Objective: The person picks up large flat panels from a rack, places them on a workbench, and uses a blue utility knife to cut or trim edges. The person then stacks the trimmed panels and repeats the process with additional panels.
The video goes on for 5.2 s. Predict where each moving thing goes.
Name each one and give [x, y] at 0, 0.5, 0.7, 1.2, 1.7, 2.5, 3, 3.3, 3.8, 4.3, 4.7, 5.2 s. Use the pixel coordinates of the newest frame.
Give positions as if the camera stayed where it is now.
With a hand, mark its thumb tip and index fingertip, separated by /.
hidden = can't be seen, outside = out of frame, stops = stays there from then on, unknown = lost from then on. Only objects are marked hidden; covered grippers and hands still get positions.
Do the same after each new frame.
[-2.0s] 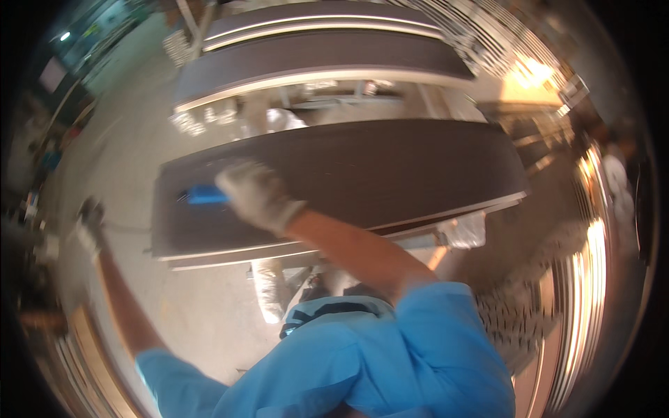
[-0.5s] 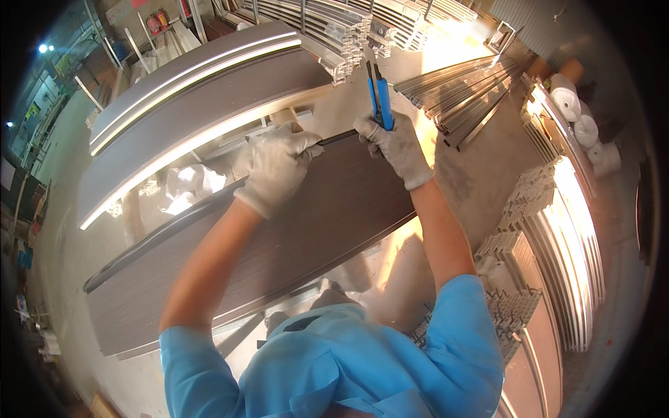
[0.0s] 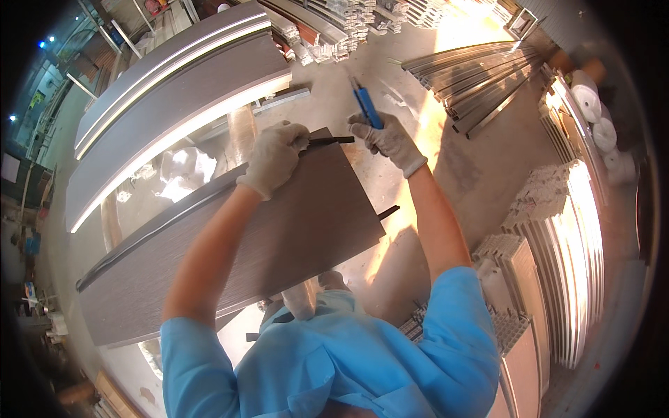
blue utility knife: [367, 106] [352, 114] [354, 114] [369, 120] [409, 118] [349, 96] [352, 131] [348, 124] [339, 119] [337, 131] [259, 168] [350, 128]
black rubber strip: [193, 199] [195, 198] [195, 205] [199, 204] [214, 194] [198, 206] [192, 207] [224, 196] [214, 207] stops
left hand: [304, 142]/[305, 138] [313, 150]/[314, 144] [328, 168]/[312, 145] [339, 162]/[323, 146] [343, 160]/[332, 138] [334, 153]/[326, 147] [319, 154]/[315, 143] [214, 208]/[213, 195] [195, 220]/[191, 213] stops
right hand: [352, 127]/[353, 127] [343, 139]/[346, 139] [345, 137]/[347, 138] [355, 138]/[352, 141] [417, 110]/[398, 105] [330, 113]/[329, 110] [351, 140]/[351, 131] [344, 133]/[340, 120] [341, 130]/[328, 117] [335, 144]/[326, 136] [262, 176]/[253, 174] [352, 139]/[339, 132]

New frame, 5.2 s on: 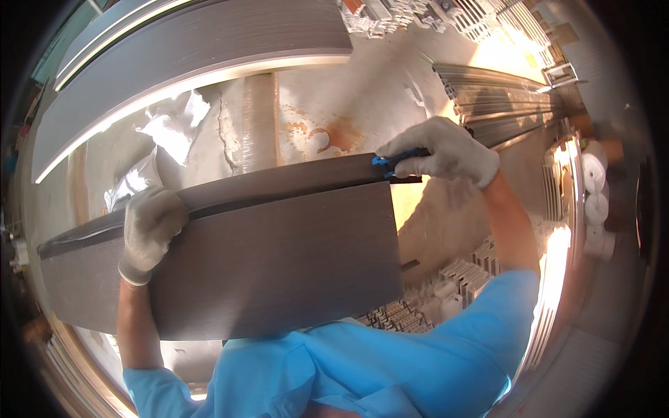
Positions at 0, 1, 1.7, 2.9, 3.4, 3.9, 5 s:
blue utility knife: [401, 157] [317, 158] [179, 193] [139, 197] [143, 198] [140, 212] [64, 231]
black rubber strip: [209, 210] [179, 197] [175, 193] [161, 187] [128, 188] [170, 212] [115, 197]
left hand: [181, 222]/[175, 217] [100, 222]/[100, 226] [107, 221]/[99, 230] [106, 219]/[105, 217] [45, 240]/[46, 234] [45, 246]/[49, 247] [46, 239]/[51, 237]
right hand: [399, 172]/[385, 155] [316, 176]/[304, 158] [182, 205]/[182, 194] [141, 210]/[135, 198] [144, 213]/[144, 195] [141, 225]/[135, 208] [63, 240]/[63, 230]

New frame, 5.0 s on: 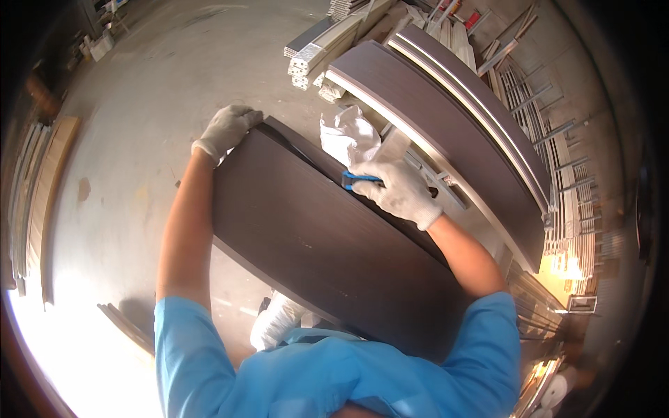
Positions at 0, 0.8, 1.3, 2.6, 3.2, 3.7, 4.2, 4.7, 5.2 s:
blue utility knife: [362, 180] [282, 123] [288, 122] [497, 408] [494, 400] [446, 387] [268, 332] [211, 273] [232, 221]
black rubber strip: [329, 176] [338, 167] [342, 165] [426, 228] [426, 228] [426, 228] [426, 228] [426, 228] [266, 168]
left hand: [260, 115]/[256, 118] [259, 117]/[258, 129] [260, 117]/[258, 129] [488, 377]/[497, 355] [424, 304]/[435, 270] [126, 199]/[123, 183] [242, 325]/[249, 311] [221, 136]/[234, 124] [242, 148]/[244, 159]
right hand: [349, 182]/[347, 170] [279, 130]/[280, 120] [280, 129]/[284, 119] [495, 405]/[503, 403] [493, 401]/[500, 396] [471, 385]/[495, 372] [290, 351]/[296, 325] [215, 298]/[221, 280] [217, 241]/[228, 233]

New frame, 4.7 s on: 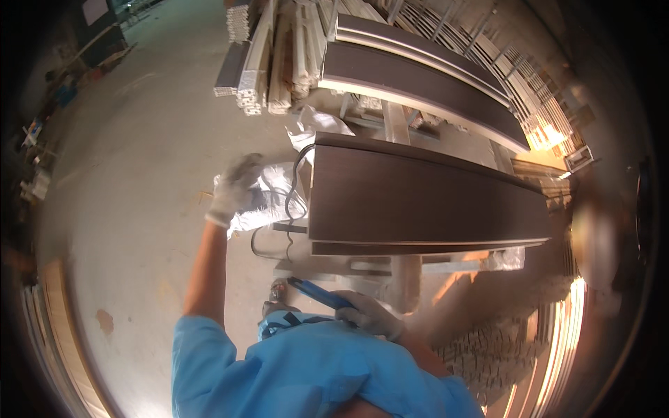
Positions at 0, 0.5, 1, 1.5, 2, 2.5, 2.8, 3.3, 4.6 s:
blue utility knife: [322, 295] [305, 245] [302, 215] [296, 219] [293, 218] [275, 215] [276, 217] [273, 219] [266, 207]
black rubber strip: [291, 193] [272, 189] [262, 185] [264, 183] [266, 181] [263, 192] [263, 192] [263, 192] [255, 184]
left hand: [262, 175]/[264, 160] [279, 179]/[283, 188] [271, 175]/[275, 189] [267, 174]/[272, 188] [268, 179]/[270, 185] [268, 194]/[284, 192] [268, 198]/[285, 196] [267, 189]/[284, 189] [256, 179]/[280, 175]
right hand: [342, 310]/[332, 295] [304, 268]/[305, 257] [300, 238]/[298, 243] [298, 239]/[291, 236] [298, 234]/[286, 230] [284, 231]/[270, 234] [285, 231]/[272, 237] [281, 237]/[269, 234] [270, 238]/[262, 230]

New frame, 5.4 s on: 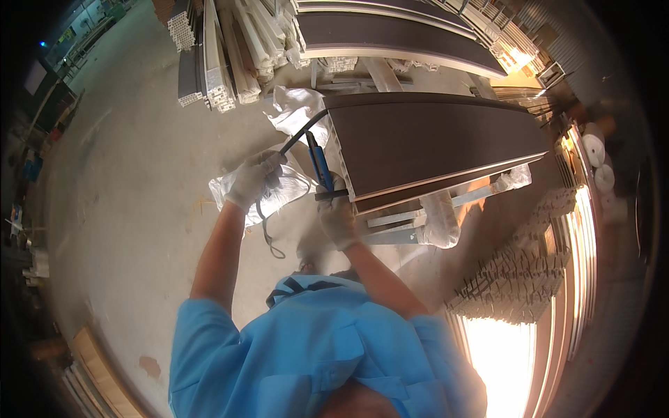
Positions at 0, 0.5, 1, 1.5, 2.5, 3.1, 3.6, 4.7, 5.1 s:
blue utility knife: [320, 164] [319, 155] [359, 243] [371, 260] [505, 244] [523, 214] [541, 259] [544, 322] [544, 322]
long dark brown panel: [439, 138] [439, 138] [439, 138] [439, 138] [439, 138] [439, 138] [433, 134] [422, 127] [428, 138]
black rubber strip: [270, 169] [282, 171] [237, 181] [239, 140] [508, 60] hidden hidden hidden hidden
left hand: [276, 156]/[283, 160] [283, 158]/[291, 170] [223, 140]/[235, 143] [246, 64]/[241, 57] [523, 32]/[528, 29] [471, 91]/[466, 88] [380, 79]/[376, 78] [388, 83]/[371, 87] [439, 95]/[429, 98]
right hand: [318, 188]/[324, 177] [320, 172]/[328, 163] [359, 249]/[365, 249] [371, 274]/[375, 270] [494, 246]/[490, 252] [513, 223]/[504, 216] [533, 262]/[532, 258] [506, 233]/[499, 220] [496, 161]/[480, 160]

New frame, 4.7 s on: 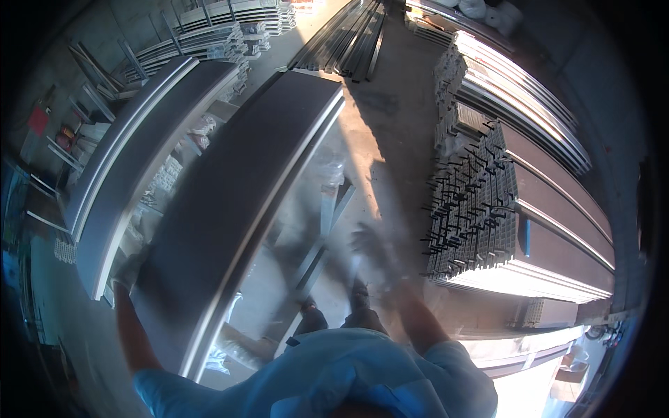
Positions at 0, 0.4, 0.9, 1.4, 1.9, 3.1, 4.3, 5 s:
long dark brown panel: [230, 199] [233, 218] [228, 207] [283, 165] [475, 195] [531, 392] [534, 338] [507, 320]
left hand: [144, 249]/[149, 250] [158, 234]/[168, 229] [166, 222]/[175, 221] [196, 273]/[189, 226] [493, 341]/[489, 271] [563, 340]/[566, 336] [564, 312]/[562, 310] [540, 306]/[533, 302]
right hand: [371, 241]/[355, 230] [248, 231]/[255, 223] [255, 204]/[256, 201] [368, 232]/[345, 216] [560, 327]/[549, 288] [563, 401]/[560, 397] [568, 344]/[565, 340] [547, 328]/[540, 327]

